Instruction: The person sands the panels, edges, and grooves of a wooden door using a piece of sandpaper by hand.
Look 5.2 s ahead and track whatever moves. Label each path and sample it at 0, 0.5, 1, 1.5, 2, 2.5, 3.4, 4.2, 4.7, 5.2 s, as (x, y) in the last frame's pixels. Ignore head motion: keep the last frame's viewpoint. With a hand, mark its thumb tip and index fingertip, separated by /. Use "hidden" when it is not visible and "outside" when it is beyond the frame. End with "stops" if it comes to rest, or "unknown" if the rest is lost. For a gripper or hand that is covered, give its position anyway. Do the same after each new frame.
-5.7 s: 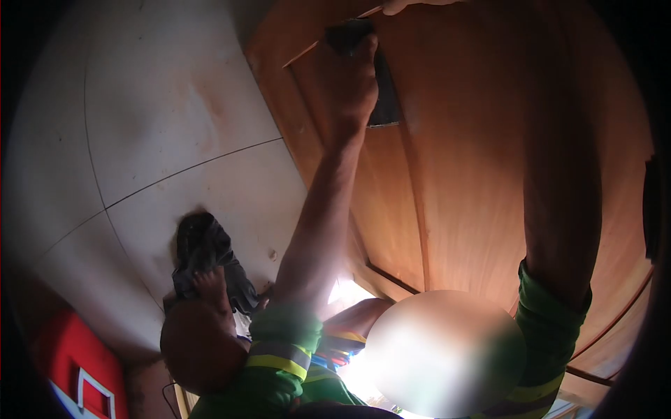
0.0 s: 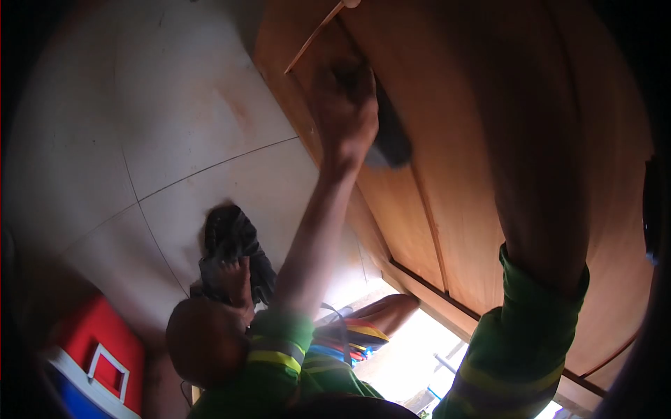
folded dark sandpaper: hidden hidden hidden (381, 98) (388, 107) (386, 113) (411, 195) (423, 246) (416, 246) (388, 278)

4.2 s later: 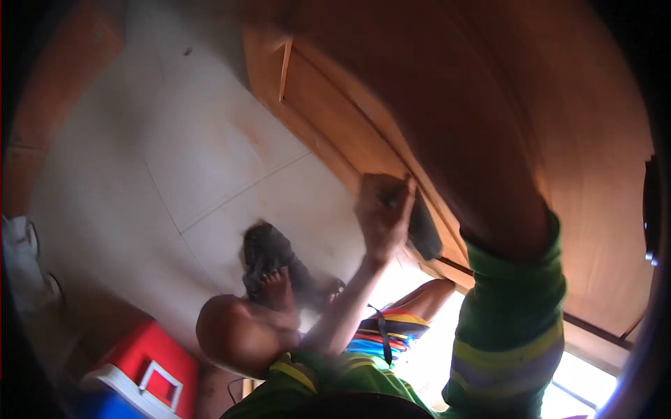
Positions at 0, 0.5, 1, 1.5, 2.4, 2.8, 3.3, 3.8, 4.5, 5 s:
folded dark sandpaper: (417, 218) (411, 219) (401, 257) (389, 251) (425, 226) (440, 228) (447, 234) (440, 226) (446, 220) (455, 232)
left hand: (411, 182)/(399, 185) (382, 182)/(363, 184) (337, 112)/(339, 75) (376, 149)/(391, 128) unknown
right hand: (251, 67)/(220, 48) (417, 240)/(405, 218) (413, 259)/(413, 247) (401, 243)/(401, 225) (449, 230)/(444, 230) (459, 234)/(456, 245) (462, 245)/(454, 254) (455, 239)/(452, 249) (458, 232)/(456, 241) (464, 240)/(464, 250)

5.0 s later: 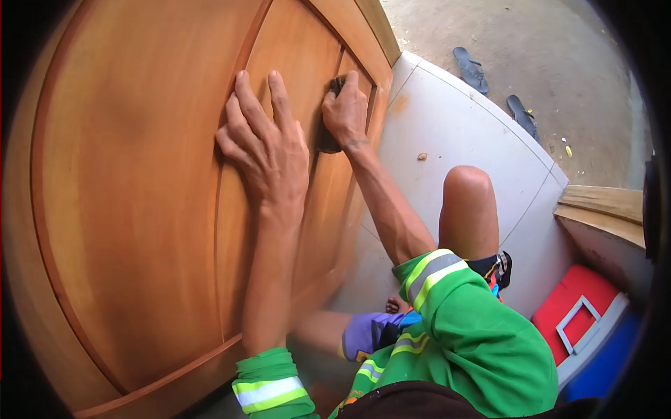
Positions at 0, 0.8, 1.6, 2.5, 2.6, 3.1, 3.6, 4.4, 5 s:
folded dark sandpaper: (329, 115) (340, 76) (340, 82) (342, 87) (333, 153) (319, 179) (305, 242) (309, 250) (307, 229)
left hand: (287, 120)/(273, 79) (273, 109)/(269, 77) (267, 109)/(269, 83) (270, 104)/(272, 84) (269, 100)/(272, 82) (286, 115)/(272, 94) (271, 109)/(267, 97) (275, 128)/(268, 116) (283, 148)/(279, 134)
right hand: (331, 97)/(340, 90) (342, 61)/(351, 54) (346, 63)/(351, 55) (347, 78)/(354, 68) (336, 133)/(342, 121) (322, 149)/(329, 146) (309, 218)/(312, 209) (299, 242)/(312, 223) (302, 216)/(310, 205)

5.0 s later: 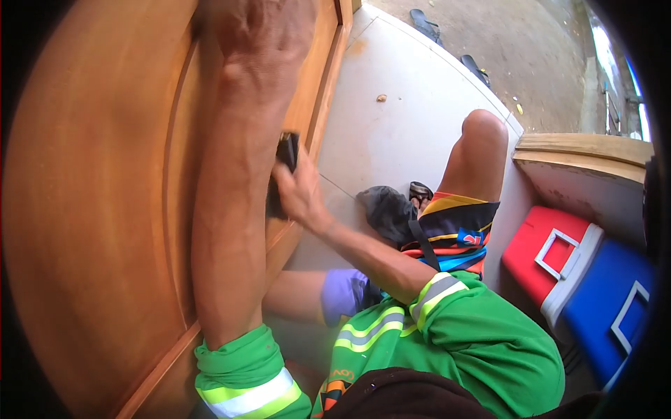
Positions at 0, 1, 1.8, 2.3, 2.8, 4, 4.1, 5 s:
folded dark sandpaper: (282, 171) (308, 53) (300, 110) (328, 24) outside (309, 40) (321, 5) outside
left hand: (285, 27)/(280, 10) outside outside outside outside outside outside outside
right hand: (276, 152)/(283, 137) (310, 51)/(326, 40) (302, 78)/(302, 70) (333, 2)/(333, 4) outside (318, 28)/(329, 27) outside outside

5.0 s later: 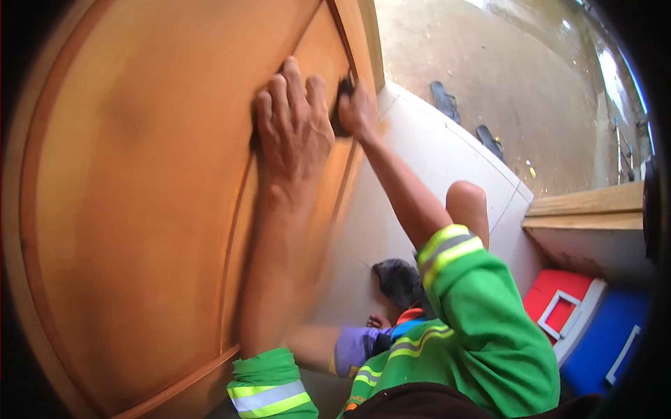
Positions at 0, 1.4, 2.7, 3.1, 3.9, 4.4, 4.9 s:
folded dark sandpaper: (342, 106) (308, 232) (343, 100) (344, 99) (372, 222) (368, 205) (323, 220)
left hand: (307, 98)/(311, 86) (236, 284)/(226, 249) (248, 305)/(229, 265) (260, 305)/(232, 265) (352, 211)/(359, 191) (346, 204)/(350, 165) (267, 270)/(223, 209)
right hand: (345, 98)/(353, 90) (313, 198)/(324, 184) (349, 99)/(355, 84) (353, 86)/(356, 77) (373, 210)/(374, 177) (363, 200)/(345, 184) (329, 219)/(310, 181)

